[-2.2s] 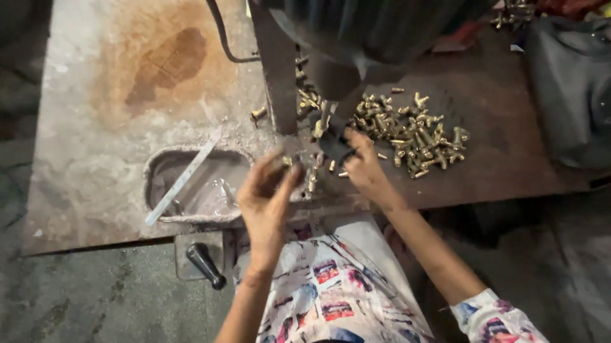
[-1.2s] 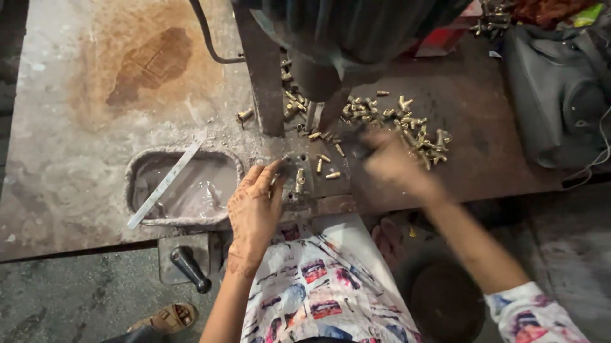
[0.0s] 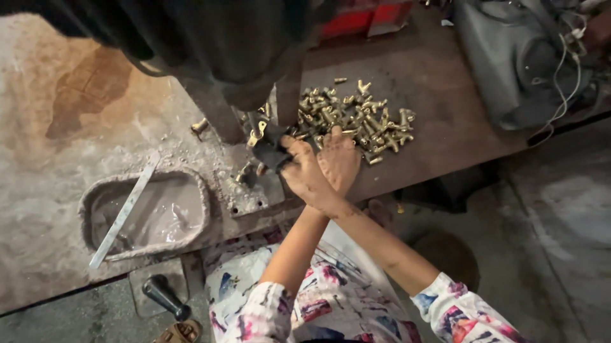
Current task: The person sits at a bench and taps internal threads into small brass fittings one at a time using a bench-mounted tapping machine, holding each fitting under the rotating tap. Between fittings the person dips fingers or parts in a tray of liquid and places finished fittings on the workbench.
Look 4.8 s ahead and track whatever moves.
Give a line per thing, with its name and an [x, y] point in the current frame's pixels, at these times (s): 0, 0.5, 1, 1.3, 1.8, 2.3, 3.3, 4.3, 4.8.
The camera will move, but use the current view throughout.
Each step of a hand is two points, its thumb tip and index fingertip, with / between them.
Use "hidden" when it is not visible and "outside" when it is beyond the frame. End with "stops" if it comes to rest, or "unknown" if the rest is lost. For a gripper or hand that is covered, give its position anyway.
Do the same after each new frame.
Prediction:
black rubber grip pad: [272, 149] [275, 134] [279, 135] [279, 132] [289, 142] [284, 148] [283, 148] [285, 155] [295, 163]
brass valve fitting: [257, 133] [257, 135] [256, 143] [253, 136] [260, 133] [234, 148] [240, 146] [250, 151] [267, 164]
brass valve fitting: hidden [308, 211] [253, 196] [250, 190] stops
left hand: [356, 147]/[352, 130] [298, 219]/[303, 207] [256, 204]/[251, 180] [311, 182]/[304, 163] [198, 215]/[199, 205] [193, 219]/[192, 210] [246, 189]/[237, 182] [245, 209]/[232, 191] [246, 183]/[245, 165]
right hand: [281, 166]/[284, 138] [275, 144]/[259, 140] [291, 146]/[259, 133] [282, 144]/[267, 132] [292, 153]/[284, 136] [289, 161]/[273, 138] [288, 162]/[267, 144] [283, 160]/[264, 148] [303, 177]/[288, 157]

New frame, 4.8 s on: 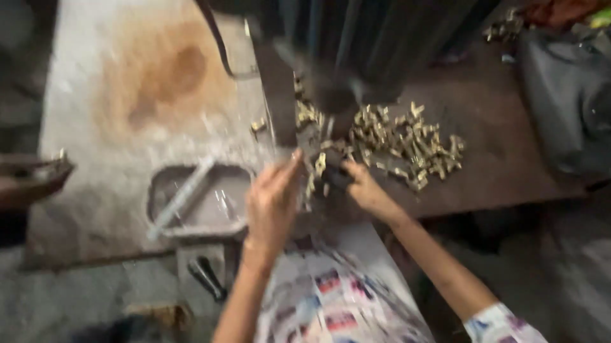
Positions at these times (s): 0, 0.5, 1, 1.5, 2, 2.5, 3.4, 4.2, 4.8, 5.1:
black rubber grip pad: [336, 170] [426, 159] [405, 93] [327, 178] [324, 156] [328, 143] [336, 136] [342, 139] [333, 143] [331, 139]
brass valve fitting: [321, 164] [409, 154] hidden hidden hidden hidden hidden hidden hidden hidden
brass valve fitting: [309, 187] [309, 187] [309, 187] [315, 160] [320, 138] [317, 141] [329, 137] [332, 140] [324, 145] [321, 142]
left hand: [298, 179]/[302, 162] [103, 162]/[102, 152] [211, 205]/[199, 188] [316, 180]/[308, 160] [360, 203]/[368, 189] [353, 220]/[351, 200] [307, 202]/[309, 188] [362, 198]/[357, 187] [304, 216]/[323, 193] [293, 208]/[297, 172]
right hand: [342, 184]/[330, 164] [443, 172]/[428, 151] [405, 115]/[398, 97] [334, 191]/[325, 165] [333, 175]/[341, 155] [347, 152]/[330, 130] [340, 146]/[324, 133] [349, 148]/[331, 132] [339, 151]/[319, 141] [342, 149]/[317, 135]

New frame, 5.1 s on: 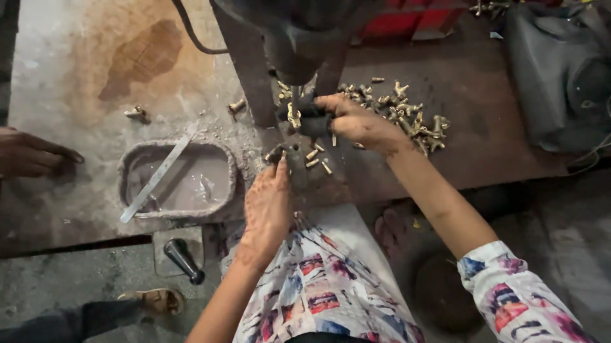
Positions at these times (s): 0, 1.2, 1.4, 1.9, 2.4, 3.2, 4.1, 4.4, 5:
black rubber grip pad: [313, 118] [320, 132] [315, 132] [321, 137] [319, 137] [317, 126] [325, 128] [314, 139] [316, 138]
brass valve fitting: [294, 116] [306, 119] [301, 118] [308, 125] [306, 120] [299, 117] [305, 113] [307, 118] [303, 122]
small brass pin: hidden [223, 193] [239, 186] [285, 183] hidden hidden hidden hidden hidden
left hand: [278, 191]/[281, 154] [217, 194]/[219, 185] [231, 195]/[234, 187] [286, 195]/[281, 181] [280, 175]/[277, 148] [276, 169]/[277, 143] [344, 188]/[352, 168] [339, 195]/[341, 177] [323, 224]/[320, 210]
right hand: [324, 128]/[299, 114] [331, 149]/[323, 122] [323, 146]/[307, 122] [329, 150]/[319, 129] [328, 149]/[323, 128] [326, 139]/[301, 119] [334, 143]/[329, 120] [324, 158]/[329, 131] [326, 156]/[329, 130]

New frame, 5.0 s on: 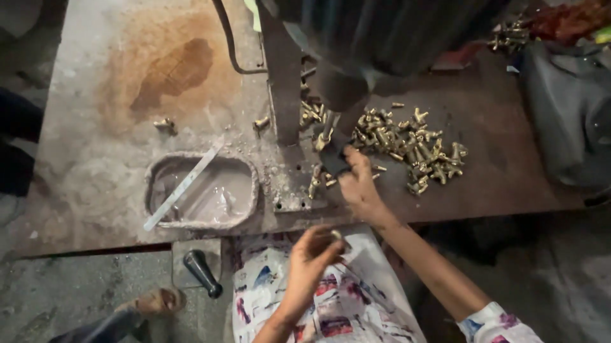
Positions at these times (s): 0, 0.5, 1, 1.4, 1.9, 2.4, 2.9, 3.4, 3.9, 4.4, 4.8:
black rubber grip pad: [334, 157] [344, 157] [408, 167] [337, 181] [344, 166] [350, 151] [342, 156] [339, 144] [340, 149] [333, 150] [342, 156]
brass valve fitting: [314, 182] [314, 182] [314, 182] [314, 182] [324, 149] [330, 139] [327, 142] [324, 138] [328, 142] [320, 142] [329, 141]
brass valve fitting: [164, 125] [164, 125] [164, 125] [164, 125] [164, 125] [176, 127] [165, 112] [306, 188] [318, 191] [308, 192] [298, 193]
left hand: [340, 243]/[336, 229] [310, 175]/[304, 157] [290, 190]/[288, 161] [283, 185]/[279, 166] [332, 167]/[321, 145] [185, 133]/[188, 114] [168, 122]/[168, 112] [304, 197]/[303, 183] [299, 209]/[300, 186] [312, 201]/[319, 182] [243, 203]/[244, 192]
right hand: [344, 175]/[348, 150] [345, 170]/[336, 151] [424, 173]/[399, 155] [356, 189]/[344, 182] [345, 178]/[330, 154] [354, 165]/[350, 138] [345, 174]/[337, 148] [348, 156]/[330, 135] [345, 159]/[328, 139] [344, 163]/[333, 137] [350, 170]/[350, 145]

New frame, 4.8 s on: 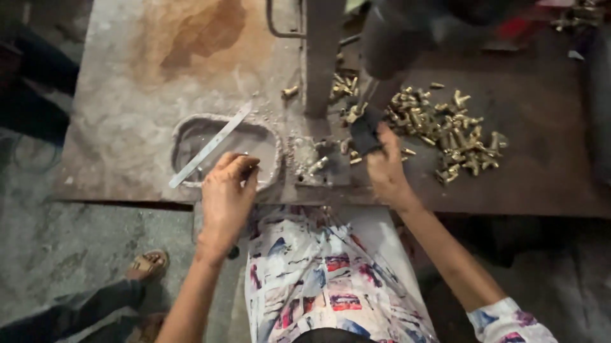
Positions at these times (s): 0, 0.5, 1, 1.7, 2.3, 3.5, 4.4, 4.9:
black rubber grip pad: [366, 132] [375, 134] [373, 131] [365, 133] [356, 123] [356, 137] [499, 63] [349, 168]
brass valve fitting: [318, 166] [318, 166] [318, 166] [318, 166] [318, 166] [318, 166] [318, 166] [341, 154]
small brass pin: [256, 169] [267, 175] [303, 178] hidden hidden hidden hidden hidden
left hand: [259, 171]/[261, 161] [262, 178]/[262, 171] [300, 186]/[296, 178] [327, 182]/[328, 160] [322, 166]/[322, 143] [318, 171]/[309, 151] [322, 164]/[320, 142] [328, 170]/[326, 152]
right hand: [372, 147]/[375, 122] [381, 152]/[378, 126] [373, 144]/[368, 118] [372, 151]/[369, 126] [351, 133]/[353, 109] [359, 142]/[354, 126] [491, 97]/[482, 63] [362, 173]/[352, 157]

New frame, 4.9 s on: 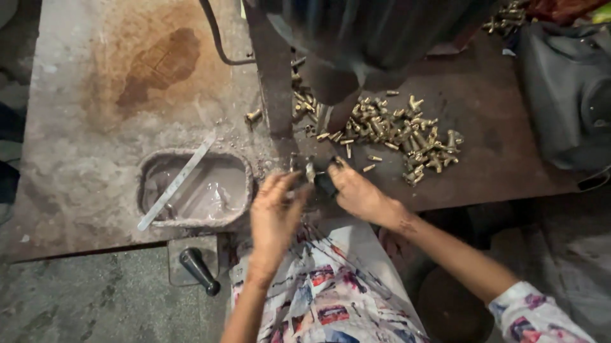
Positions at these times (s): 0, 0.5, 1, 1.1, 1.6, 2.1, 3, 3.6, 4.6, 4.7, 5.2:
black rubber grip pad: [325, 181] [328, 154] [318, 150] [315, 150] [319, 147] [332, 130] [339, 133] [336, 141] [340, 142] [339, 148] [333, 150]
brass valve fitting: [310, 171] [317, 136] [312, 130] [307, 134] [311, 132] [323, 128] [324, 128] [320, 126] [322, 126] [321, 132] [319, 136]
brass valve fitting: hidden hidden hidden hidden hidden [344, 187] [304, 181] stops
left hand: [303, 187]/[298, 170] [315, 169]/[309, 143] [357, 200]/[363, 175] [359, 153]/[372, 130] [351, 171]/[348, 165] [339, 203]/[333, 181] [368, 185]/[367, 177] [225, 212]/[232, 201] [292, 199]/[286, 193] [291, 198]/[283, 193] [295, 173]/[291, 158]
right hand: [337, 185]/[325, 170] [331, 170]/[335, 154] [328, 173]/[338, 148] [328, 173]/[332, 146] [338, 159]/[334, 133] [338, 141]/[327, 137] [349, 146]/[336, 122] [343, 159]/[346, 137] [345, 162]/[347, 137] [344, 163]/[342, 139] [342, 165]/[343, 143]

